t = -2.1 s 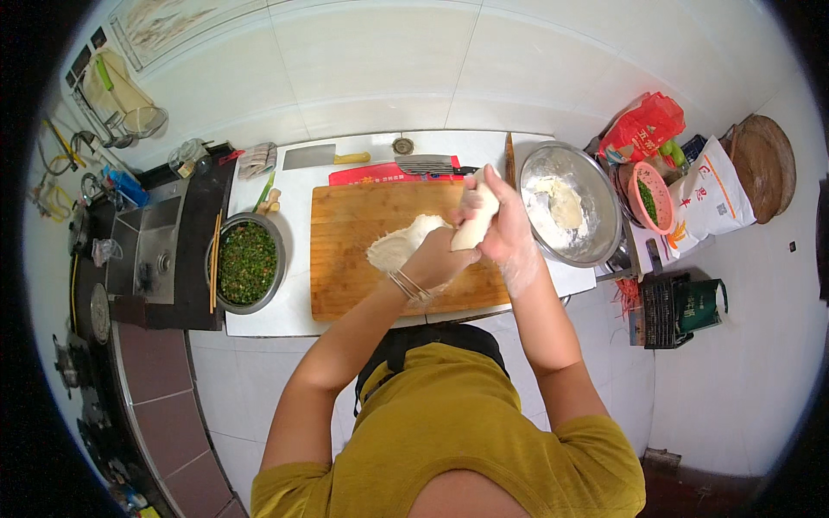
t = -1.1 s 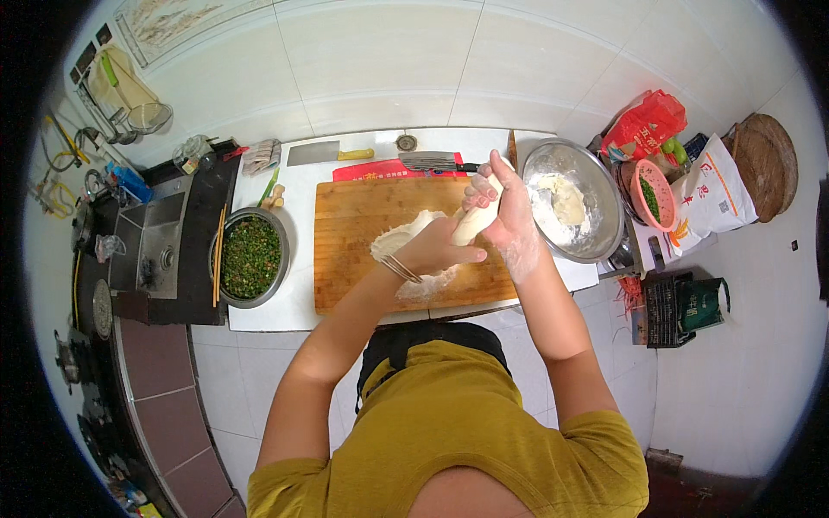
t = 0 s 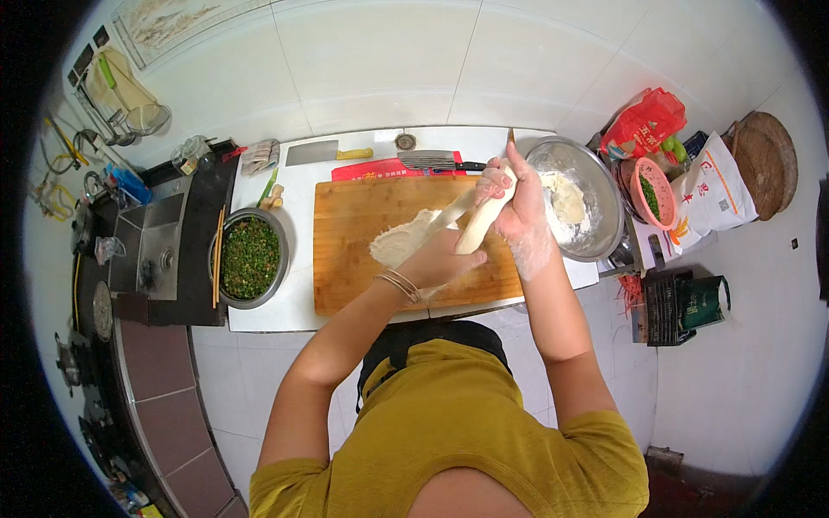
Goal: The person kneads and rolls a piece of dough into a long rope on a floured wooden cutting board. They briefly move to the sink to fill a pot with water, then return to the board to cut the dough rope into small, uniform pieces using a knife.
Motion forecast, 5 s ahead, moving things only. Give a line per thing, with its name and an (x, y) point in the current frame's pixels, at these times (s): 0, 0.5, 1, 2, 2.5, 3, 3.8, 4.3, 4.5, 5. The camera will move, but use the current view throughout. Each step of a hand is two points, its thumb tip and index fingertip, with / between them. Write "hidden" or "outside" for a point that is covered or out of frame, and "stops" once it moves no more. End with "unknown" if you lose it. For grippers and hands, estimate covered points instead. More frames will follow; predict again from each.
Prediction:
dough rope: (481, 220) (483, 206) (472, 226) (472, 218) (472, 232) (461, 218) (473, 220) (479, 209) (468, 224) (466, 228)
left hand: (482, 261)/(473, 256) (480, 257)/(472, 253) (473, 273)/(464, 266) (467, 264)/(460, 259) (477, 274)/(466, 267) (455, 271)/(442, 269) (485, 254)/(470, 249) (475, 269)/(465, 260) stops
right hand: (512, 147)/(503, 163) (511, 147)/(482, 161) (506, 157)/(499, 180) (519, 144)/(503, 158) (504, 156)/(502, 184) (511, 140)/(501, 164) (507, 144)/(498, 170) (512, 146)/(468, 154) (500, 145)/(496, 173) (494, 146)/(491, 176)

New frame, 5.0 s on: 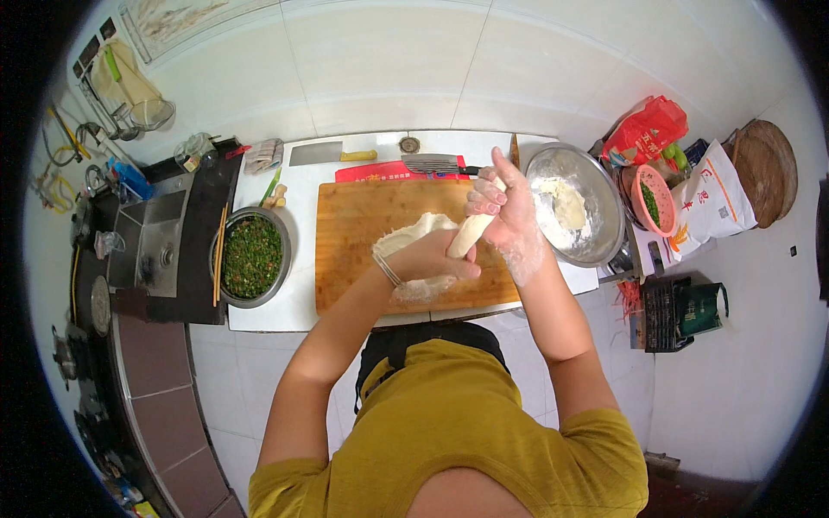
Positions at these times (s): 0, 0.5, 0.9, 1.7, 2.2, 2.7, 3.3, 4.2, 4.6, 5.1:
dough rope: (471, 231) (479, 230) (487, 225) (485, 239) (490, 231) (490, 228) (483, 216) (470, 220) stops
left hand: (476, 273)/(471, 262) (478, 282)/(471, 269) (487, 266)/(470, 264) (492, 285)/(479, 264) (483, 271)/(476, 248) (499, 272)/(490, 269) (480, 275)/(466, 267) (438, 288)/(438, 274) (441, 287)/(436, 271) (468, 267)/(446, 264)
right hand: (501, 149)/(498, 179) (520, 143)/(517, 182) (542, 142)/(520, 160) (518, 157)/(523, 193) (506, 171)/(488, 179) (516, 153)/(499, 167) (529, 138)/(503, 153) (524, 130)/(503, 146) (515, 131)/(498, 150) (516, 133)/(519, 177)

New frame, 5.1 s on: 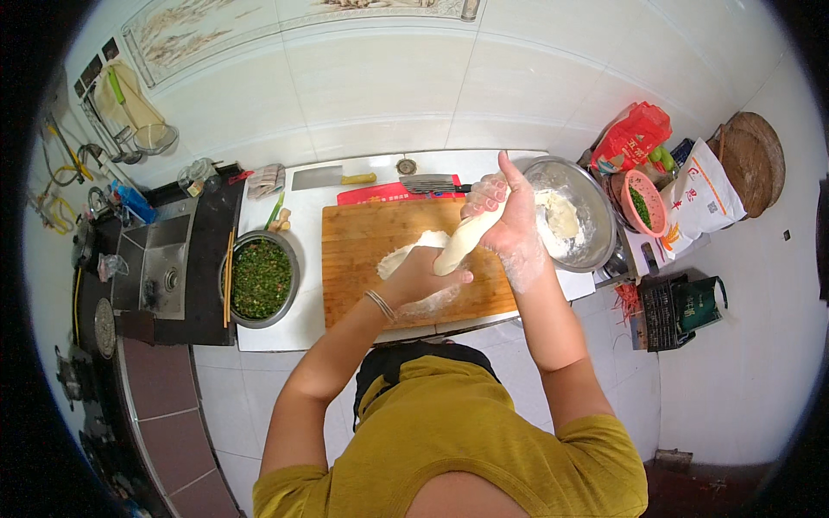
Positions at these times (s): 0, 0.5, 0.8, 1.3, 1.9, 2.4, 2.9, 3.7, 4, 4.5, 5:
dough rope: (469, 233) (475, 213) (472, 216) (422, 156) (349, 251) (349, 272) (354, 279) (355, 281) (358, 276) (376, 291) (370, 297)
black-handled cleaver: (442, 185) (442, 185) (442, 185) (442, 185) (442, 185) (443, 190) (433, 173) (435, 279) (412, 255) (374, 234) (406, 216)
left hand: (472, 277)/(451, 276) (473, 250)/(455, 251) (479, 243)/(468, 222) (413, 186)/(402, 182) (434, 285)/(423, 276) (451, 300)/(439, 291) (443, 302)/(435, 291) (438, 310)/(433, 298) (428, 315)/(422, 299) (361, 256)/(347, 241) (358, 269)/(349, 260)
right hand: (508, 154)/(513, 193) (523, 149)/(518, 188) (508, 141)/(521, 186) (449, 107)/(442, 123) (433, 239)/(429, 248) (464, 193)/(464, 187) (456, 182)/(455, 170) (459, 306)/(465, 303) (435, 278)/(442, 278) (396, 256)/(408, 258) (404, 221)/(413, 222)

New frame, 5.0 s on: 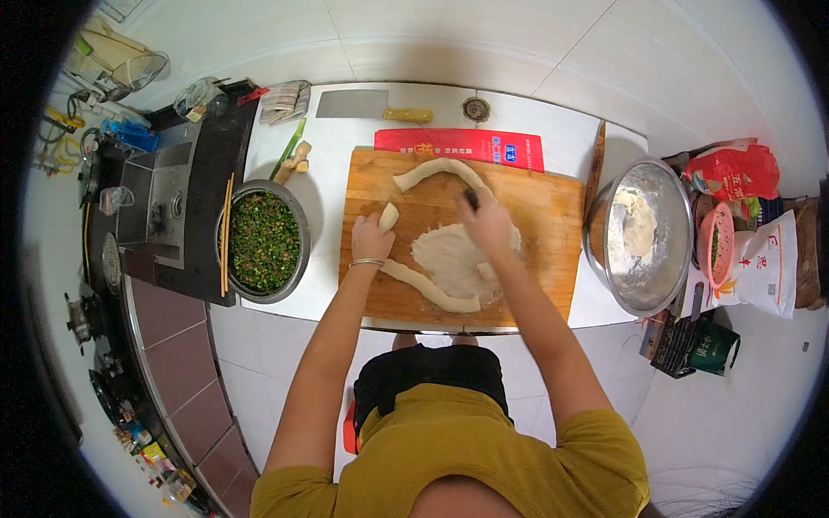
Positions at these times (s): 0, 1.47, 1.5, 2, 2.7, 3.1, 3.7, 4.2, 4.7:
dough rope: (396, 271) (401, 272) (401, 274) (444, 262) (460, 285) (454, 292) (461, 257) (453, 275) (451, 287)
black-handled cleaver: (465, 193) (535, 160) stops
left hand: (388, 233)/(379, 218) (392, 234)/(394, 211) (392, 238)/(394, 215) (411, 264)/(410, 243) (428, 316)/(427, 310) (423, 301)/(422, 299) (433, 235)/(429, 203) (415, 270)/(410, 242) (393, 285)/(390, 258)
right hand: (460, 197)/(471, 196) (456, 300)/(462, 283) (448, 310)/(452, 296) (506, 261)/(513, 239) (391, 285)/(376, 256) (478, 288)/(466, 267) (497, 254)/(503, 233) (476, 283)/(480, 261) (495, 306)/(503, 283)

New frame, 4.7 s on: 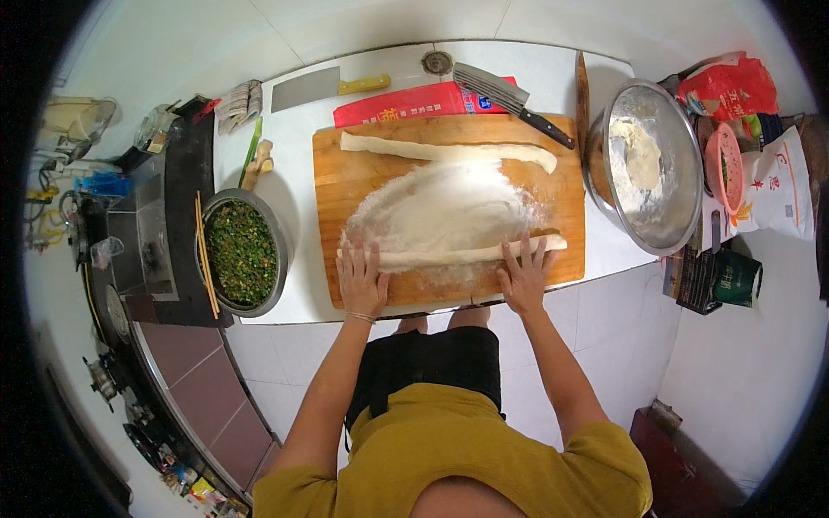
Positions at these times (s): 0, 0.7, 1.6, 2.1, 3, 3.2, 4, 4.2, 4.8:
dough rope: (447, 256) (444, 251) (429, 239) (424, 256) (416, 231) (420, 232) (442, 258) (441, 249) (430, 239)
left hand: (385, 268)/(374, 239) (364, 258)/(372, 240) (407, 222)/(413, 199) (406, 241)/(397, 212) (351, 208)/(328, 187) (363, 195)/(360, 169) (433, 267)/(436, 241) (424, 236)/(425, 206) (400, 222)/(402, 191)
right hand: (500, 269)/(504, 242) (524, 258)/(520, 237) (461, 226)/(458, 200) (462, 254)/(465, 226) (489, 217)/(498, 187) (513, 239)/(510, 216) (469, 265)/(469, 240) (477, 246)/(479, 219) (495, 224)/(504, 198)

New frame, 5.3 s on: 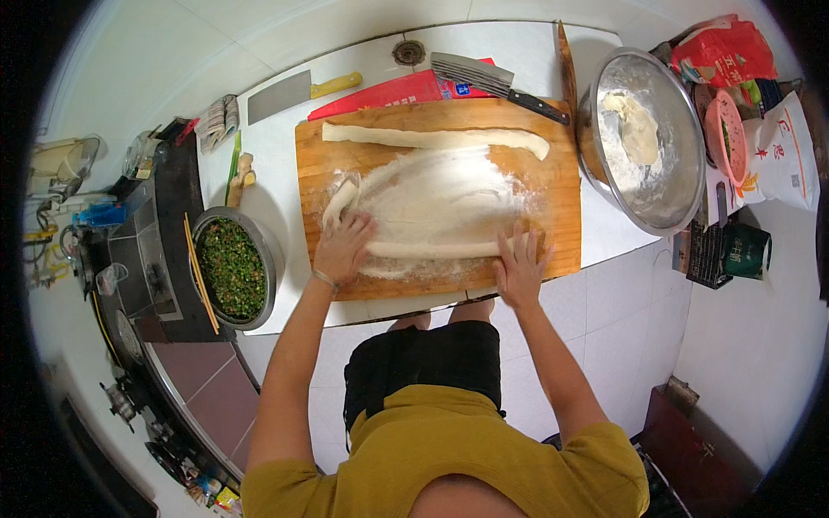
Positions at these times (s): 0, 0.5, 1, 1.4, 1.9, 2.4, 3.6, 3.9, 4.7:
dough rope: (414, 251) (423, 224) (428, 225) (423, 254) (416, 262) (421, 228) (417, 227) (416, 262) (414, 240)
left hand: (366, 248)/(372, 222) (442, 192)/(439, 165) (418, 198)/(409, 168) (390, 256)/(391, 228) (368, 264)/(370, 238) (410, 186)/(409, 153) (387, 202)/(382, 172) (369, 262)/(369, 233) (341, 198)/(332, 178)
right hand: (495, 260)/(503, 233) (450, 192)/(460, 160) (473, 202)/(483, 173) (486, 259)/(495, 229) (491, 278)/(501, 251) (460, 189)/(475, 157) (492, 198)/(503, 171) (496, 274)/(507, 247) (524, 253)/(523, 229)

